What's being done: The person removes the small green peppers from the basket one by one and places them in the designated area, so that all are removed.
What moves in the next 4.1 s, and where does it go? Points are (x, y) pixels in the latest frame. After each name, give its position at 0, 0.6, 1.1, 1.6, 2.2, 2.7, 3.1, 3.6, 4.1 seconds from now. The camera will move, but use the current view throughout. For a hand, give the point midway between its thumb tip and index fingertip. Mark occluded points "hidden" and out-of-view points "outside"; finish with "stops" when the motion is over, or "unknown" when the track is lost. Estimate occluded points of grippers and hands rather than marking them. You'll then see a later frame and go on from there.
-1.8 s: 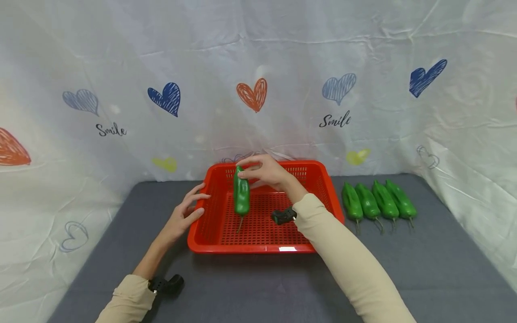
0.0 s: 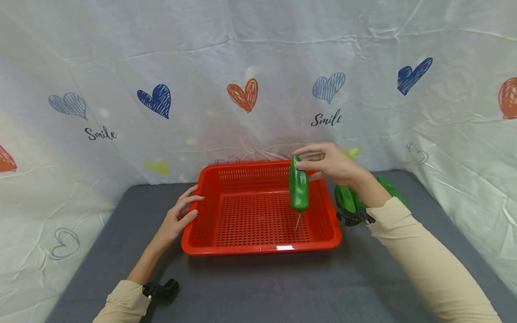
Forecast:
green pepper: (299, 188) (326, 186) (353, 185) (382, 187) (402, 192) (411, 190) (412, 193) stops
right hand: (293, 161) (322, 160) (349, 158) (380, 161) (397, 168) (403, 169) (403, 174) (400, 177) (398, 178)

